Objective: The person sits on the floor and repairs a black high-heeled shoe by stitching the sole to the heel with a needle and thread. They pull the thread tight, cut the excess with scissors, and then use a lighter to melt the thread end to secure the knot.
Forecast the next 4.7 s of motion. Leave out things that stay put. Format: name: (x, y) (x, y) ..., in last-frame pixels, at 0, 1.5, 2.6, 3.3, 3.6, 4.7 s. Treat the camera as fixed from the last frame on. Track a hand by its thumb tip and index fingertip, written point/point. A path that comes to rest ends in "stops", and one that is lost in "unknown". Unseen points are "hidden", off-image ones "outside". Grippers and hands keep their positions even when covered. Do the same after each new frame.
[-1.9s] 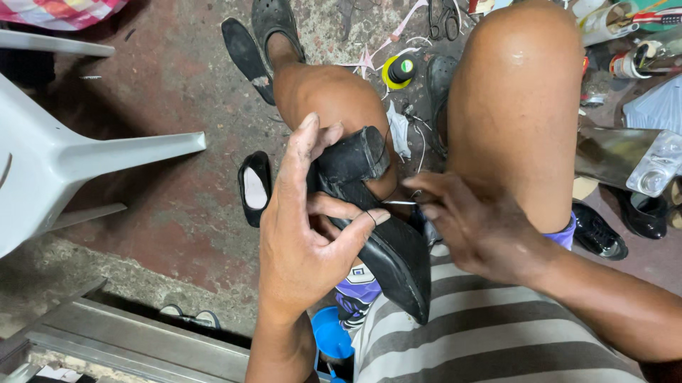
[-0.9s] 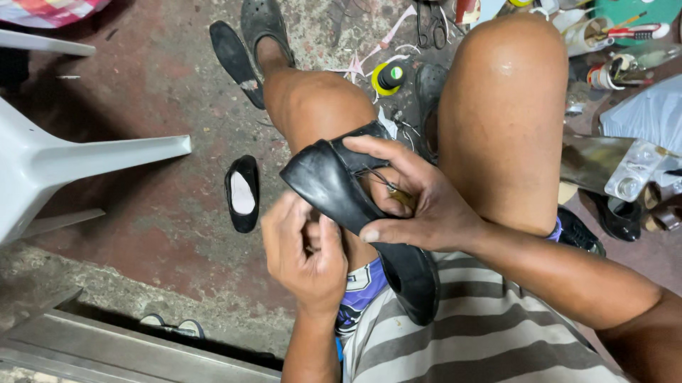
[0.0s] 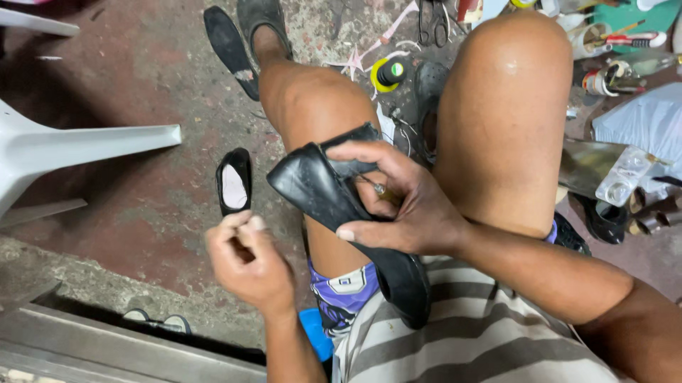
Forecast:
black high-heeled shoe: (347, 213) (351, 226) (352, 238) (346, 231) (339, 234) (345, 228)
stitching awl with brass-colored handle: (380, 190) (456, 188) (384, 168) (418, 175) (537, 211) (391, 202)
black stitching thread: (293, 226) (380, 191) (341, 196) (329, 195) (378, 203) hidden
left hand: (253, 216)/(244, 215) (324, 210)/(307, 182) (325, 213)/(326, 206) (302, 210)/(303, 181) (291, 209)/(301, 181) (305, 213)/(306, 185)
right hand: (347, 231)/(335, 152) (429, 198)/(422, 200) (345, 177)/(383, 190) (386, 181)/(402, 200) (503, 221)/(516, 240) (382, 214)/(389, 196)

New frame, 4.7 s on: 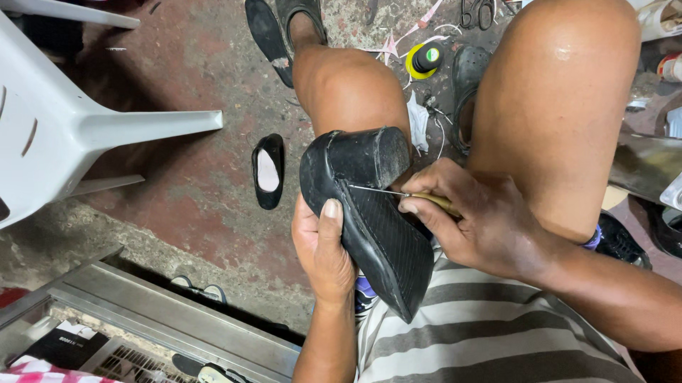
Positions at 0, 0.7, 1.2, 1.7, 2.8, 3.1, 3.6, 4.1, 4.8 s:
black high-heeled shoe: (368, 218) (373, 211) (372, 217) (380, 210) (392, 201) (395, 197) (365, 200) stops
stitching awl with brass-colored handle: (416, 196) (410, 181) (427, 159) (397, 169) (454, 140) (453, 136) (397, 156) (402, 158) (402, 160)
left hand: (330, 201)/(332, 174) (352, 204)/(338, 175) (360, 201)/(347, 179) (359, 199)/(350, 175) (339, 204)/(306, 169) (317, 198)/(314, 197) (325, 174)/(340, 168) (343, 177)/(346, 154) (342, 179)/(341, 155)
right hand: (406, 206)/(414, 189) (425, 200)/(424, 186) (435, 175)/(410, 172) (417, 188)/(431, 169) (424, 134)/(444, 135) (435, 138)/(446, 131) (399, 163)/(416, 150) (397, 173)/(417, 159) (394, 171)/(413, 157)

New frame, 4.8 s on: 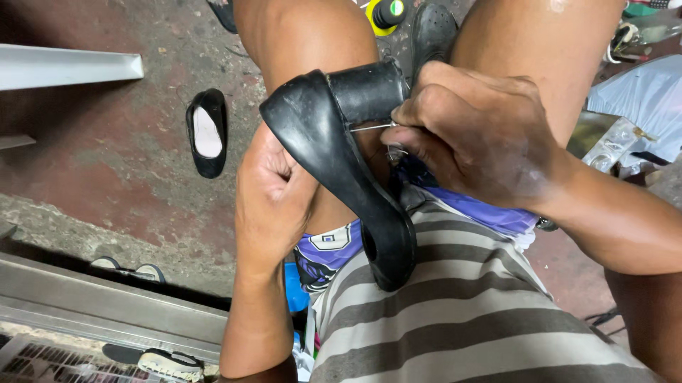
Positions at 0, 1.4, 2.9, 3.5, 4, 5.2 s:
black high-heeled shoe: (343, 170) (354, 186) (347, 199) (344, 200) (353, 205) (345, 207)
stitching awl with brass-colored handle: (394, 124) (411, 162) (391, 185) (387, 190) (388, 182) (410, 192)
left hand: (317, 149)/(315, 120) (348, 160)/(326, 130) (332, 178)/(312, 127) (319, 178)/(304, 123) (330, 173)/(317, 126) (320, 182)/(303, 128)
right hand: (384, 138)/(409, 120) (431, 165)/(435, 149) (374, 193)/(373, 174) (369, 193)/(377, 178) (385, 191)/(392, 177) (382, 205)/(399, 186)

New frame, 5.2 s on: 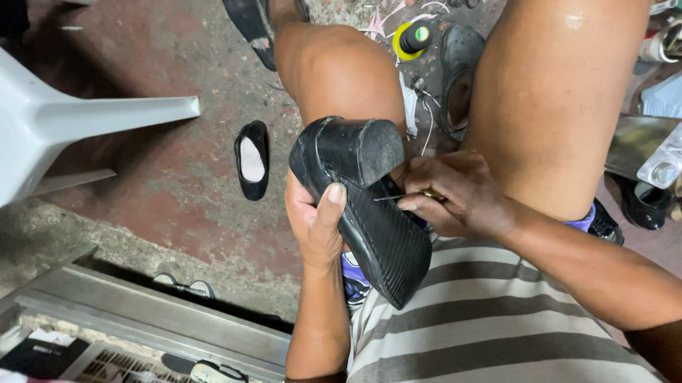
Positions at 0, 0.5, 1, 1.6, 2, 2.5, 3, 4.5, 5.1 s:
black high-heeled shoe: (362, 209) (358, 206) (356, 209) (354, 209) (354, 197) (356, 206) (361, 206) (370, 188) (365, 179)
stitching awl with brass-colored handle: (424, 194) (441, 190) (439, 204) (402, 236) (379, 257) (406, 219) (378, 184) (390, 153) (397, 147)
black stitching thread: hidden hidden hidden (404, 172) (309, 212) (399, 135) (399, 135) hidden hidden
left hand: (337, 186)/(322, 138) (328, 191)/(315, 140) (307, 198)/(312, 144) (322, 189)/(321, 182) (259, 183)/(266, 179) (312, 195)/(318, 165) (325, 196)/(325, 170) (370, 187)/(338, 150) (363, 183)/(335, 159)
right hand: (398, 207)/(414, 188) (419, 209)/(418, 196) (392, 280)/(425, 211) (377, 269)/(373, 256) (374, 262)/(377, 245) (416, 222)/(394, 209) (386, 195)/(385, 177) (426, 160)/(397, 156) (401, 157)/(382, 152)

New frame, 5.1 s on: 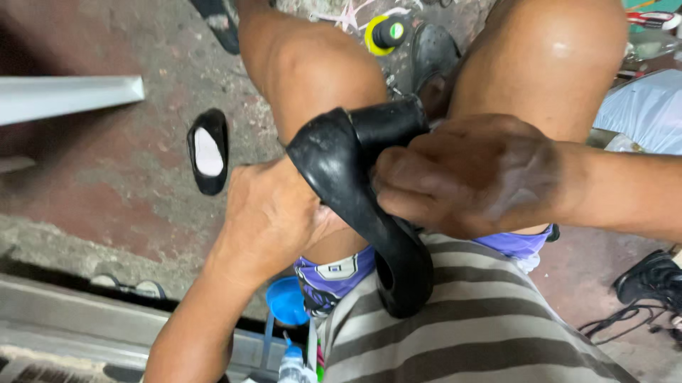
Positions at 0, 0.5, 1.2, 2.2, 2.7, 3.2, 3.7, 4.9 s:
black high-heeled shoe: (362, 202) (381, 206) (377, 204) (370, 210) (380, 214) (367, 211) (376, 222) (366, 212)
stitching awl with brass-colored handle: (399, 173) (403, 167) (389, 165) (421, 193) (396, 197) (503, 208) (492, 225) (422, 145)
black stitching thread: hidden (309, 209) hidden (375, 185) (387, 195) (362, 190) (364, 200) (348, 216)
left hand: (359, 206)/(331, 179) (270, 205)/(275, 199) (336, 178)/(336, 165) (367, 185)/(346, 191) (379, 189)/(360, 181) (354, 188)/(344, 179) (364, 208)/(330, 187) (312, 252)/(302, 220)
right hand: (403, 184)/(386, 180) (420, 172)/(404, 162) (407, 169)/(393, 156) (400, 198)/(417, 191) (411, 234)/(407, 212) (508, 209)/(508, 201) (503, 222)/(498, 220) (389, 152)/(406, 147)

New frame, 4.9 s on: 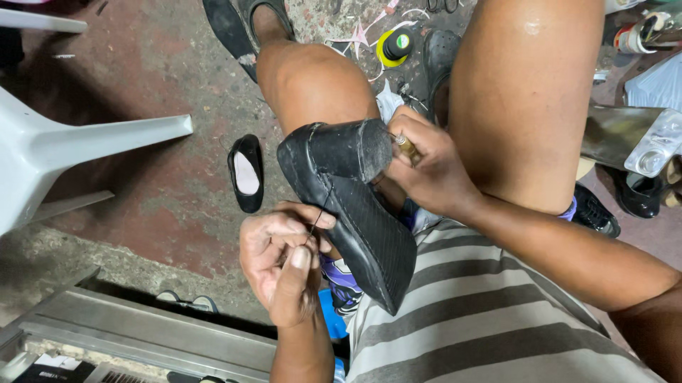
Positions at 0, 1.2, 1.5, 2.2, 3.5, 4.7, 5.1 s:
black high-heeled shoe: (354, 211) (365, 221) (365, 218) (375, 225) (368, 212) (353, 206) (348, 210)
stitching awl with brass-colored handle: (405, 145) (447, 153) (558, 232) (406, 192) (403, 209) (402, 191) (393, 197)
black stitching thread: (321, 211) (357, 228) (315, 221) (370, 196) (377, 217) (303, 211) (369, 185)
left hand: (300, 248)/(292, 221) (367, 229)/(308, 154) (320, 207)/(296, 166) (388, 237)/(332, 144) (354, 225)/(319, 183) (255, 204)/(253, 215) (338, 200)/(336, 186)
right hand: (376, 155)/(390, 148) (440, 156)/(440, 146) (531, 267)/(536, 264) (399, 190)/(399, 178) (401, 240)/(392, 191) (369, 237)/(417, 208) (362, 246)/(398, 216)

